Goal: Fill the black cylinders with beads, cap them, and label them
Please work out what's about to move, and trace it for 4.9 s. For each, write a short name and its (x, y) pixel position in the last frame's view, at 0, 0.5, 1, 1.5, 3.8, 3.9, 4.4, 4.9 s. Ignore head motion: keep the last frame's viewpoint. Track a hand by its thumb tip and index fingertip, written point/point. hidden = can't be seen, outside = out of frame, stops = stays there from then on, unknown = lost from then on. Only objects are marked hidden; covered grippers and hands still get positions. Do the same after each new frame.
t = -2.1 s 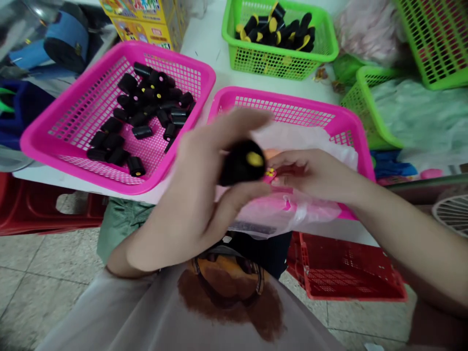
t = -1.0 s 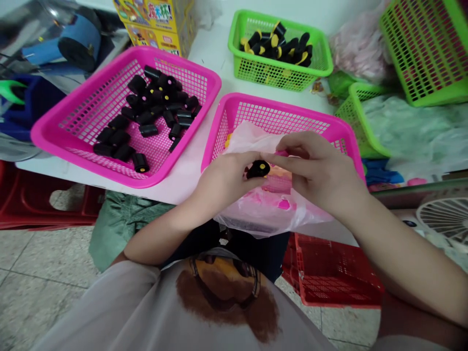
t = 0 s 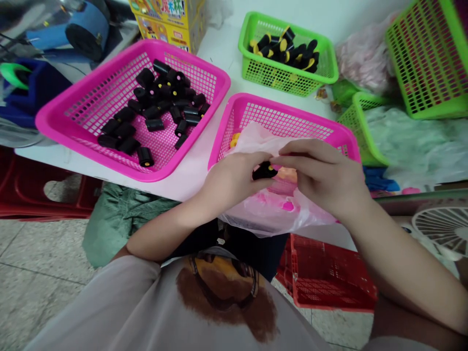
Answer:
black cylinder with yellow dot: (265, 171) (266, 170) (260, 170) (257, 171) (264, 237) (268, 238) (268, 260) (263, 261)
yellow ring cap with tab: hidden hidden hidden hidden (271, 245) (275, 247) (278, 256) (268, 253)
small pink scoop: (276, 166) (292, 159) hidden hidden hidden hidden hidden hidden
left hand: (274, 179)/(275, 163) (272, 180)/(273, 165) (266, 183)/(266, 165) (264, 181)/(261, 167) (267, 239)/(260, 203) (269, 238)/(261, 206) (283, 232)/(275, 210) (277, 232)/(266, 212)
right hand: (293, 166)/(267, 167) (296, 161)/(279, 157) (284, 146)/(277, 145) (283, 146)/(280, 148) unknown

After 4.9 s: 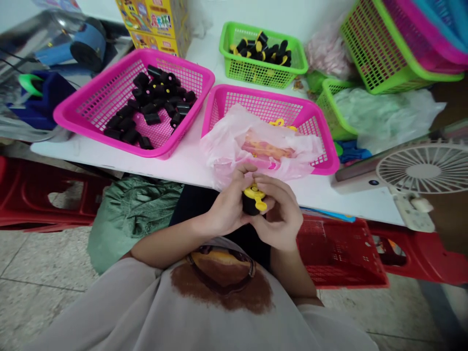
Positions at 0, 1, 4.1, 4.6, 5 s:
black cylinder with yellow dot: (252, 203) (279, 30) hidden hidden hidden
yellow ring cap with tab: (255, 196) (286, 25) hidden hidden hidden
translucent plastic bag of beads: (260, 148) (260, 148) (271, 143) (272, 136) (270, 121)
left hand: (259, 175)/(252, 170) (242, 198)/(235, 181) (223, 138)/(226, 138) (228, 134)/(238, 120) (237, 124)/(243, 107)
right hand: (250, 207)/(258, 187) (271, 43)/(278, 42) (256, 151)/(254, 158) (251, 160)/(255, 165) unknown

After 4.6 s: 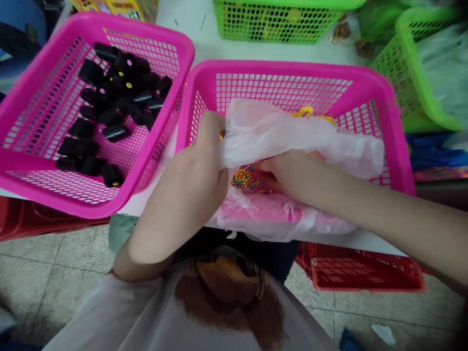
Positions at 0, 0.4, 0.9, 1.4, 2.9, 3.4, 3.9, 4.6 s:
black cylinder with pink dot: hidden hidden hidden hidden (255, 173) (230, 181) (231, 183) (249, 177)
small pink scoop: hidden hidden hidden (263, 184) (283, 147) hidden hidden (262, 173)
translucent plastic bag of beads: (289, 171) (284, 157) (282, 154) (253, 184) stops
left hand: (214, 164)/(228, 140) (222, 160)/(230, 131) (224, 155)/(230, 117) (140, 219)/(153, 208) (262, 182)/(263, 169) (238, 186)/(238, 168) (241, 187)/(238, 169) (254, 184)/(248, 166)

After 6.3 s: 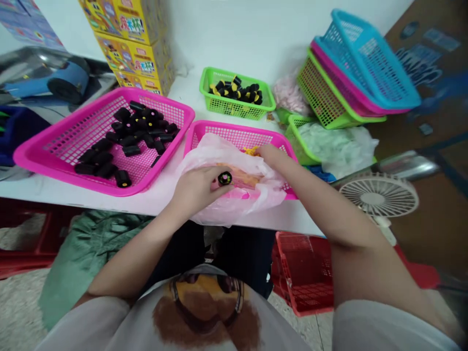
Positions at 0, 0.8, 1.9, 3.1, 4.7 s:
black cylinder with pink dot: (224, 178) (242, 217) (229, 229) (236, 239) hidden
yellow ring cap with tab: hidden (253, 228) (227, 230) (235, 229) hidden
left hand: (230, 186)/(229, 171) (256, 236)/(254, 208) (229, 211)/(238, 206) (240, 215)/(243, 214) (172, 188)/(187, 169)

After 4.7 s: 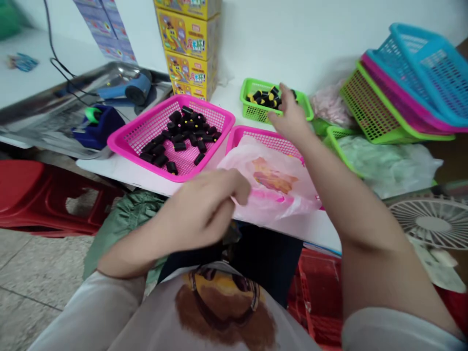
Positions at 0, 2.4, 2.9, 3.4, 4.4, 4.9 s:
black cylinder with yellow dot: hidden (238, 173) (241, 174) (246, 170) (256, 171) (254, 172)
translucent plastic bag of beads: (268, 180) (272, 171) (272, 173) (269, 179) stops
left hand: (235, 175)/(245, 162) (247, 172)/(252, 167) (249, 172)/(254, 167) (267, 182)/(260, 164) (261, 177)/(264, 156) (259, 177)/(261, 168)
right hand: (273, 111)/(280, 92) (246, 185)/(240, 189) (238, 183)/(235, 190) (262, 176)/(253, 176) unknown

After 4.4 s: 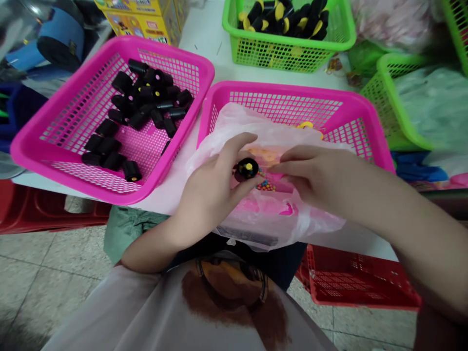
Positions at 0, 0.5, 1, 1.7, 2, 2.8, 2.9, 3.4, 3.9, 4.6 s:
black cylinder with yellow dot: (246, 170) (244, 170) (242, 169) (245, 174) (244, 174) (247, 171) (248, 167) (268, 301) (263, 294) (257, 286)
yellow ring cap with tab: hidden hidden hidden hidden hidden (343, 113) (354, 113) (329, 307) (264, 293) (251, 283)
small pink scoop: hidden hidden (269, 164) (282, 160) hidden hidden hidden hidden hidden hidden
left hand: (255, 177)/(258, 143) (251, 177)/(255, 162) (250, 177)/(252, 153) (249, 182)/(253, 149) (251, 180)/(254, 162) (260, 179)/(256, 170) (265, 175)/(260, 162) (288, 342)/(270, 277) unknown

